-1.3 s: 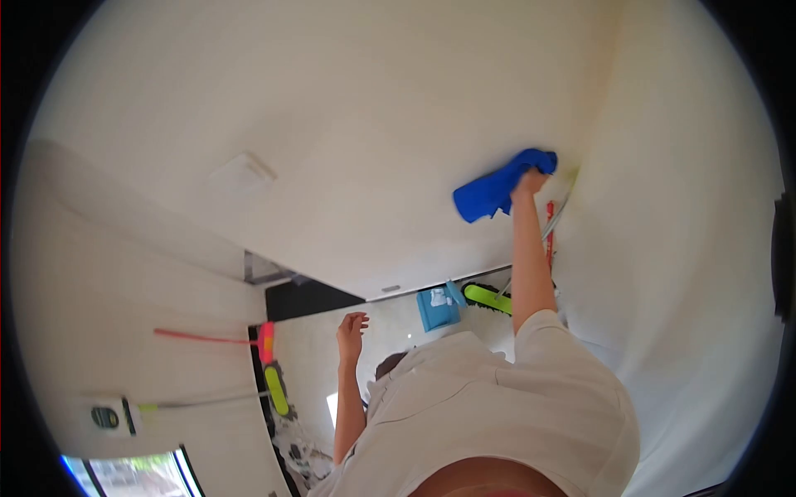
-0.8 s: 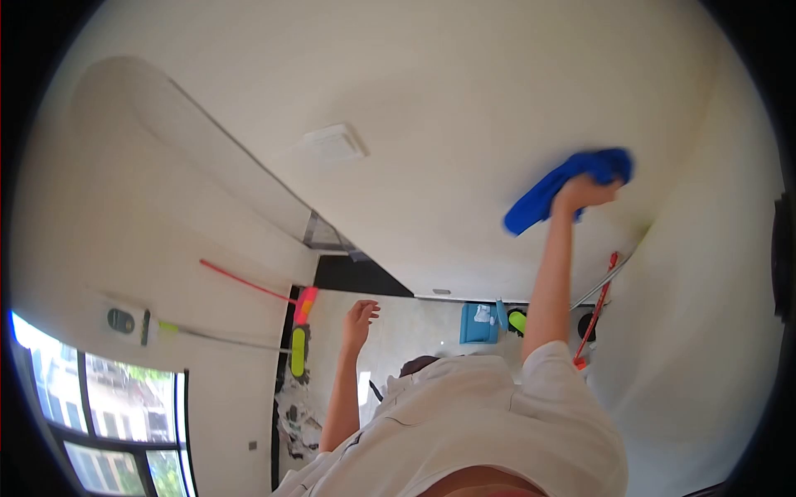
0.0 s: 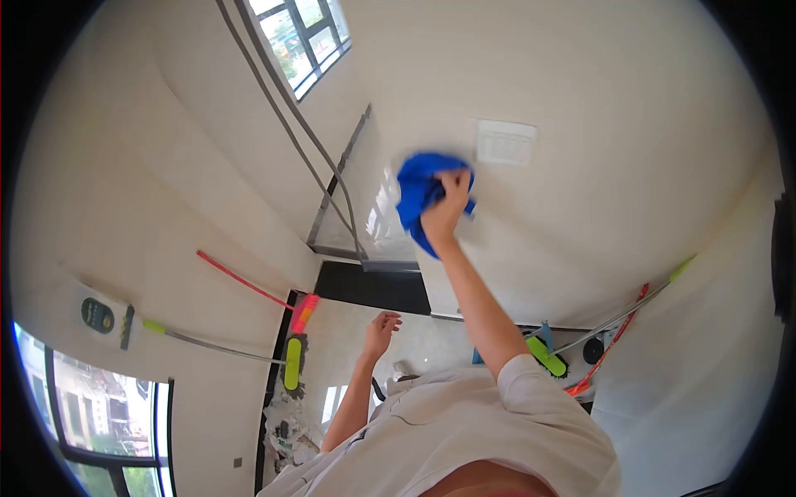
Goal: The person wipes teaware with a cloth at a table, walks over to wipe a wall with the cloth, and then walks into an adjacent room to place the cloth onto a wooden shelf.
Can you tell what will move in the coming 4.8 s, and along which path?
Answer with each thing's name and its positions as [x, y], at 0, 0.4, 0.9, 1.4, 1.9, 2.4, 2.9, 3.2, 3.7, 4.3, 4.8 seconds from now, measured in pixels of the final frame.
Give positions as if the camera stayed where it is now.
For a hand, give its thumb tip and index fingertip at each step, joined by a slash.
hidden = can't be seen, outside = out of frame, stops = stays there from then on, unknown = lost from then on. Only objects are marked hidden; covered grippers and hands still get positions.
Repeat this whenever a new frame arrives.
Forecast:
blue cloth: [425, 193] [410, 245] [339, 231] [324, 123] [425, 38] [413, 32] [469, 23] [469, 39] [520, 46] [566, 51] [592, 57]
gray-edged mesh door curtain panel: [280, 168] [280, 168] [280, 168] [259, 120] [267, 114] hidden hidden hidden hidden hidden hidden
gray-edged mesh door curtain panel: [348, 137] [348, 137] [348, 137] [366, 86] [417, 77] [404, 39] [442, 38] hidden hidden hidden hidden
left hand: [393, 318]/[398, 317] [343, 298]/[349, 297] [295, 281]/[299, 278] [290, 118]/[293, 118] [241, 79]/[243, 77] [383, 41]/[385, 40] [449, 37]/[452, 37] [469, 36]/[474, 42] [520, 33]/[524, 39] [563, 41]/[564, 44] [589, 52]/[592, 55]
right hand: [441, 188]/[440, 175] [402, 236]/[405, 230] [324, 210]/[323, 211] [313, 96]/[314, 95] [421, 24]/[418, 20] [407, 25]/[414, 26] [462, 22]/[471, 23] [475, 30]/[475, 28] [524, 41]/[526, 45] [566, 40]/[569, 43] [590, 50]/[598, 52]

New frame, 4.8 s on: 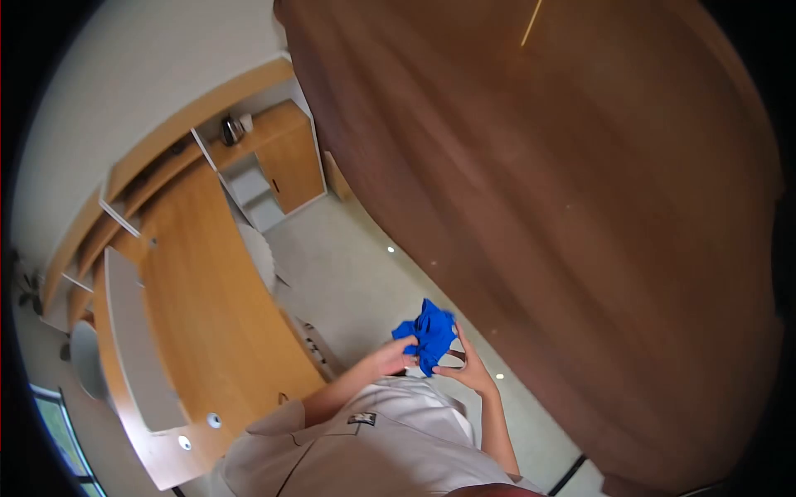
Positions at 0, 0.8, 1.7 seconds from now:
blue cloth: [429, 335] [335, 155] [270, 54]
left hand: [419, 345]/[429, 338] [285, 169]/[290, 174] [231, 163]/[235, 166]
right hand: [433, 369]/[457, 322] [326, 139]/[331, 140] [292, 69]/[299, 60]

